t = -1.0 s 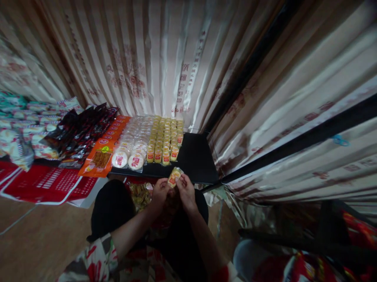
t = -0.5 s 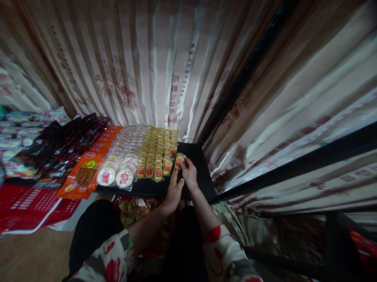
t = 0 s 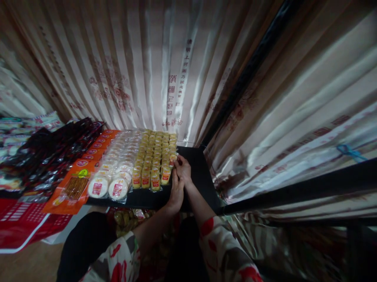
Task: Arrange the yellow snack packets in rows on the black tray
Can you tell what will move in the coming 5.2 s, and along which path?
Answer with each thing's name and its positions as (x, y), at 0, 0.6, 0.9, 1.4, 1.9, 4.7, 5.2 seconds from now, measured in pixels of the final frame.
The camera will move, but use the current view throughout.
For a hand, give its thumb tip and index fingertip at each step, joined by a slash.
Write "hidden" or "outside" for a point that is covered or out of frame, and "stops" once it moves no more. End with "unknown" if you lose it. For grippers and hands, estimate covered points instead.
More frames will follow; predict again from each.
left hand: (181, 177)/(175, 169) (179, 178)/(175, 172) (175, 193)/(177, 186) (132, 281)/(144, 256) outside/(138, 271) (142, 251)/(143, 242) (135, 246)/(138, 240)
right hand: (174, 161)/(175, 156) (173, 161)/(176, 160) (177, 164)/(179, 162) (145, 249)/(143, 249) outside/(137, 272) (145, 250)/(139, 254) (146, 240)/(141, 241)

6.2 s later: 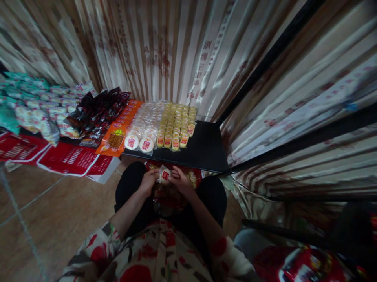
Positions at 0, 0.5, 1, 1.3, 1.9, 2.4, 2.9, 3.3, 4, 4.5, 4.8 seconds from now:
white round rice cracker packet: (164, 175) (160, 167) (147, 153) (144, 148) (147, 144) stops
left hand: (161, 174)/(162, 170) (153, 167)/(154, 163) (141, 160)/(137, 150) (145, 155)/(140, 145) (148, 149)/(144, 143) (150, 147)/(145, 141) (146, 158)/(150, 154) (160, 176)/(160, 170) (171, 188)/(169, 182) (168, 188)/(169, 186) (167, 180)/(167, 177)
right hand: (169, 178)/(172, 167) (165, 171)/(168, 167) (154, 151)/(152, 148) (149, 145)/(146, 142) (157, 154)/(153, 151) (158, 153)/(154, 151) (163, 186)/(159, 182) (162, 194)/(160, 194) (173, 179)/(170, 177) (176, 182)/(172, 180) (179, 181)/(177, 177)

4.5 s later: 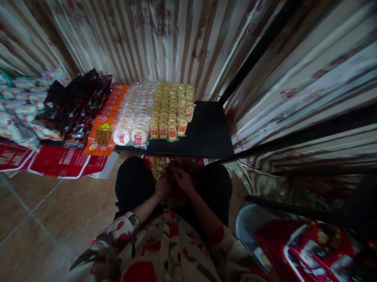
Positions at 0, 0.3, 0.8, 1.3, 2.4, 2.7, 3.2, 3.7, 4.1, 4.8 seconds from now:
yellow snack packet with red label: hidden (172, 171) (184, 160) (201, 156) (204, 123) (194, 120) (190, 120) stops
left hand: (169, 180)/(170, 177) (167, 174)/(166, 170) (179, 158)/(179, 156) (196, 147)/(194, 150) (204, 139)/(196, 127) (201, 140)/(200, 128) (198, 140)/(193, 125) (196, 130)/(192, 125) (193, 152)/(198, 147) (161, 169)/(162, 162)
right hand: (176, 174)/(172, 171) (180, 173)/(177, 168) (191, 169)/(189, 159) (208, 162)/(203, 156) (207, 125)/(212, 117) (196, 122)/(198, 114) (195, 121)/(195, 120) (194, 125)/(191, 122) (198, 138)/(197, 134) (169, 170)/(166, 165)

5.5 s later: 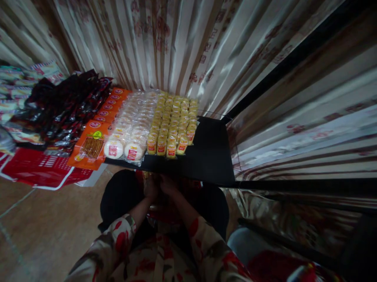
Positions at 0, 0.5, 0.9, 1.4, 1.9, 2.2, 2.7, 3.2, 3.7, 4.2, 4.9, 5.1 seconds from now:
yellow snack packet with red label: hidden (157, 181) (164, 189) (191, 181) (200, 151) (196, 144) (192, 144) stops
left hand: (156, 180)/(155, 176) (156, 185)/(155, 181) (159, 191)/(161, 192) (190, 179)/(189, 178) (194, 166)/(195, 155) (191, 163)/(191, 148) (188, 162)/(187, 147) (188, 163)/(188, 148) (174, 188)/(182, 182) unknown
right hand: (162, 181)/(156, 173) (168, 185)/(163, 176) (172, 197)/(168, 186) (192, 191)/(194, 177) (199, 158)/(201, 154) (194, 150)/(197, 148) (192, 147)/(196, 145) (191, 147)/(193, 147) (193, 152)/(196, 147) (158, 189)/(153, 186) (164, 185)/(159, 179) (166, 183)/(162, 177)

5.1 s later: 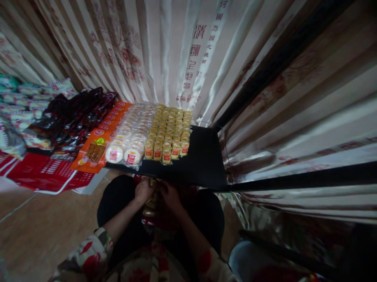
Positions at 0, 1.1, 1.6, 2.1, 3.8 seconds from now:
yellow snack packet with red label: hidden (184, 185) (200, 170) (202, 136) (193, 120)
left hand: (154, 183)/(152, 181) (176, 181)/(174, 172) unknown
right hand: (162, 187)/(158, 181) (189, 187)/(187, 181) (204, 175)/(202, 166) (203, 141)/(203, 138) (201, 147)/(200, 144)

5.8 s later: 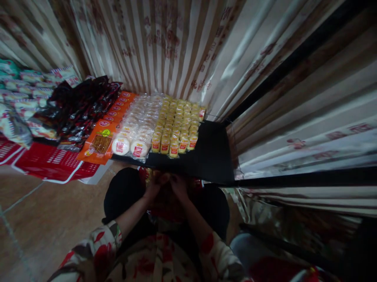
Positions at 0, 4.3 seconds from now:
right hand: (170, 177)/(168, 174) (154, 169)/(151, 166)

